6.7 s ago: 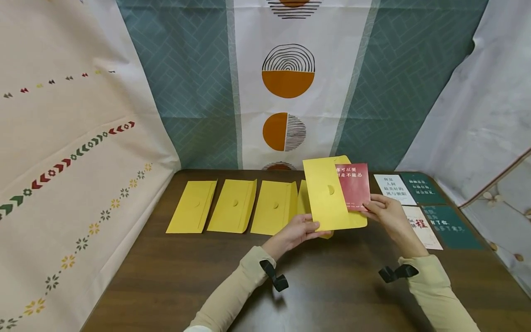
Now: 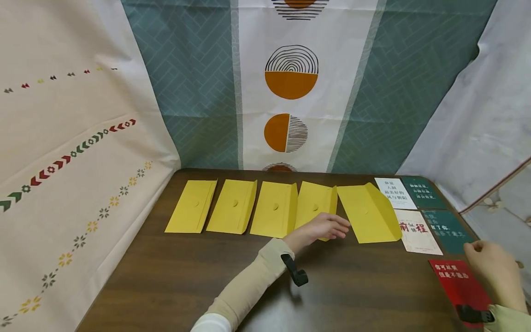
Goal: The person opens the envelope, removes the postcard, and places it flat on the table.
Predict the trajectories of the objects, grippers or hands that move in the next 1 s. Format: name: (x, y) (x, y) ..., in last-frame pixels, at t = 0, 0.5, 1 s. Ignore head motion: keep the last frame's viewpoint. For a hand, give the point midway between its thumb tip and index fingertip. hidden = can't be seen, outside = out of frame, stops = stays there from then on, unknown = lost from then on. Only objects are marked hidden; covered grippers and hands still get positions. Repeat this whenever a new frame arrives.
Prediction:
left hand: (345, 226) (325, 222) (306, 220)
right hand: (470, 255) (426, 223) (391, 202)

